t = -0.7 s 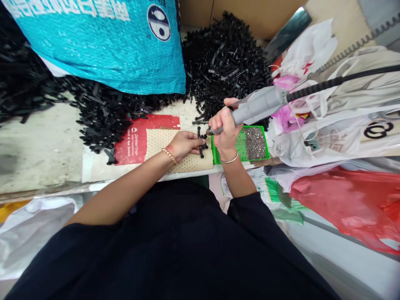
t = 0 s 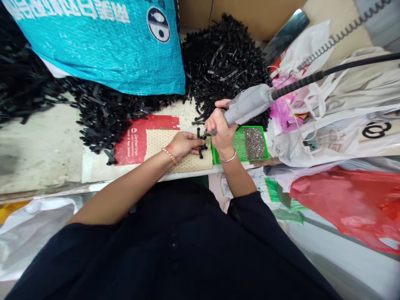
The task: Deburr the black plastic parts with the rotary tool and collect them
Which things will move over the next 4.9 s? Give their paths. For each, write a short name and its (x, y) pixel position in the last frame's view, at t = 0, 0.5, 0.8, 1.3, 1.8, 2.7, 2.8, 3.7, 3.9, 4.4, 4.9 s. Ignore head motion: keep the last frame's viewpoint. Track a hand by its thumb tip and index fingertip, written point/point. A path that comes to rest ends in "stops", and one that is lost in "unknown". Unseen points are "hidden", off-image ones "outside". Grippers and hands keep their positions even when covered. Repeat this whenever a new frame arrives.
grey corded rotary tool: (241, 109) (229, 103) (285, 105) (255, 107) (253, 107) (253, 107) (252, 107) (256, 121) (249, 118) (247, 120) (246, 121)
left hand: (211, 143)/(200, 144) (211, 144)/(201, 144) (207, 138)/(199, 139) (206, 138)/(199, 140) (204, 139)/(200, 140) (203, 138)/(200, 140) (203, 138)/(200, 140) (205, 138)/(199, 140) stops
right hand: (216, 107)/(216, 106) (203, 108)/(204, 106) (249, 100)/(249, 97) (239, 102)/(237, 101) (237, 103)/(236, 103) (234, 106)/(234, 103) (234, 106)/(234, 104) (240, 111)/(231, 111) (228, 112)/(224, 111) (228, 113)/(224, 114) (227, 116)/(224, 115)

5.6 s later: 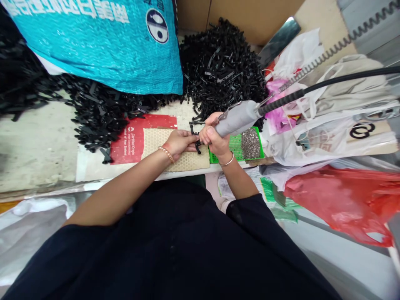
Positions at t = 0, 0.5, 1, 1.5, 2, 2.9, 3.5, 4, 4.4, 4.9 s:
grey corded rotary tool: (231, 122) (268, 112) (253, 105) (251, 104) (262, 107) (235, 110) (232, 112) (221, 105) (222, 144) (226, 144)
black plastic linkage assembly: (196, 137) (197, 137) (197, 137) (197, 137) (198, 137) (197, 137) (198, 137) (196, 138) (190, 138) outside
left hand: (205, 137)/(196, 140) (203, 136)/(197, 139) (199, 143)/(198, 139) (199, 143)/(198, 139) (200, 143)/(198, 139) (202, 143)/(200, 139) (202, 144)/(199, 140) (202, 144)/(198, 140) (205, 137)/(195, 138) outside
right hand: (206, 127)/(206, 123) (240, 105)/(237, 102) (235, 101)/(234, 101) (233, 102)/(233, 102) (246, 99)/(244, 96) (218, 105)/(215, 103) (210, 109)/(213, 108) (201, 113)/(202, 112) (227, 130)/(231, 124) (225, 130)/(232, 124)

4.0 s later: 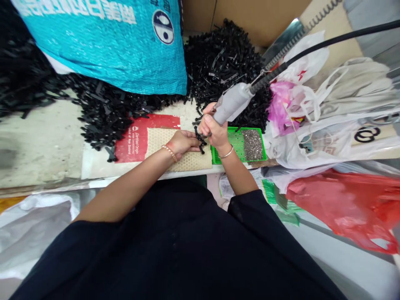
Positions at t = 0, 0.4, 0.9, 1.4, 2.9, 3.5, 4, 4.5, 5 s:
grey corded rotary tool: (227, 107) (227, 146) (231, 146) (221, 140) (243, 111) stops
black plastic linkage assembly: (200, 139) (194, 139) outside outside hidden hidden hidden hidden hidden
short black plastic link: hidden hidden hidden hidden outside (137, 149) (163, 140) stops
slim black plastic strip: hidden hidden hidden hidden (200, 122) (175, 130) (180, 145) stops
left hand: (206, 145)/(202, 140) (209, 138)/(199, 139) outside outside outside (142, 153)/(146, 141) (171, 148)/(171, 146) (173, 146)/(171, 147) (171, 150)/(171, 148)
right hand: (206, 114)/(207, 113) (231, 132)/(235, 125) (229, 132)/(237, 126) (227, 129)/(235, 124) (200, 121)/(198, 121) (183, 133)/(189, 130) (179, 151)/(179, 146) (177, 150)/(177, 147) (184, 139)/(184, 145)

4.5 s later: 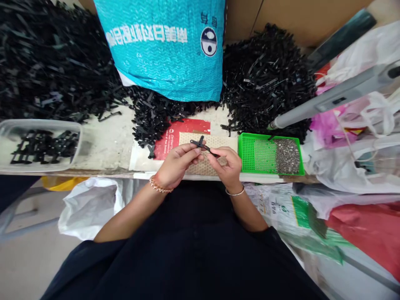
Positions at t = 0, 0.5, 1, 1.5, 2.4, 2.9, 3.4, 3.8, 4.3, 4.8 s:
short black plastic link: (198, 143) (199, 146) (197, 147) (150, 150) (179, 156) (194, 159) (197, 157) (197, 156) (196, 155) (193, 153)
slim black plastic strip: (212, 152) (210, 151) (206, 153) (162, 153) (187, 171) (199, 171) (200, 167) (200, 167) (200, 167) (198, 164)
curved black plastic link: hidden hidden hidden (177, 118) (178, 139) (194, 144) (196, 145) (195, 144) (194, 144) (191, 141)
left hand: (207, 152)/(204, 151) (205, 155)/(204, 153) (205, 150)/(203, 156) (153, 147)/(157, 153) (183, 162)/(187, 166) (199, 162)/(198, 165) (201, 159)/(198, 163) (201, 157)/(196, 163) (201, 157)/(195, 163) (197, 156)/(192, 161)
right hand: (209, 156)/(209, 152) (217, 145)/(213, 150) (213, 148)/(209, 154) (182, 121)/(175, 123) (177, 147)/(178, 129) (193, 149)/(191, 136) (197, 148)/(199, 139) (196, 146)/(199, 138) (196, 146)/(198, 138) (192, 144)/(195, 137)

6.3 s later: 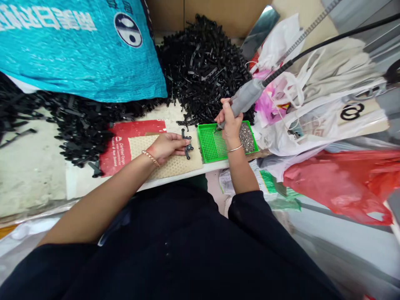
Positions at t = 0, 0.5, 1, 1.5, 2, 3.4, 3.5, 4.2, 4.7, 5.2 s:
grey corded rotary tool: (241, 102) (238, 102) (239, 103) (238, 103) (254, 104) (221, 108) (221, 108) (219, 111) stops
right hand: (225, 96)/(219, 98) (221, 100)/(214, 99) (223, 99)/(217, 99) (220, 102)/(215, 102) (241, 97)/(229, 94) (210, 100)/(200, 105) (210, 100)/(198, 106) (209, 105)/(198, 109) (206, 102)/(198, 109) (209, 103)/(199, 108)

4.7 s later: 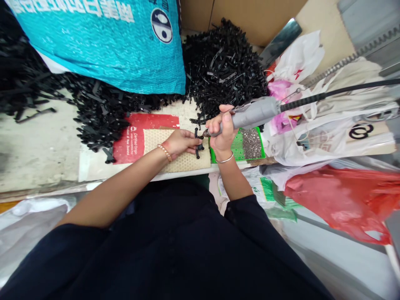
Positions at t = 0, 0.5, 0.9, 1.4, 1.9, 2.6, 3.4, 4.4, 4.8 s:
grey corded rotary tool: (244, 117) (245, 116) (244, 116) (232, 104) (280, 110) (256, 112) (271, 116) (242, 120) (243, 121)
left hand: (209, 143)/(197, 142) (209, 143)/(196, 142) (208, 143)/(197, 143) (207, 144)/(196, 143) (201, 139)/(195, 139) stops
right hand: (228, 105)/(217, 111) (231, 107)/(218, 109) (228, 109)/(216, 110) (211, 106)/(205, 112) (263, 103)/(251, 104) (242, 108)/(237, 108) (259, 106)/(251, 104) (225, 110)/(217, 116) (228, 115)/(218, 119)

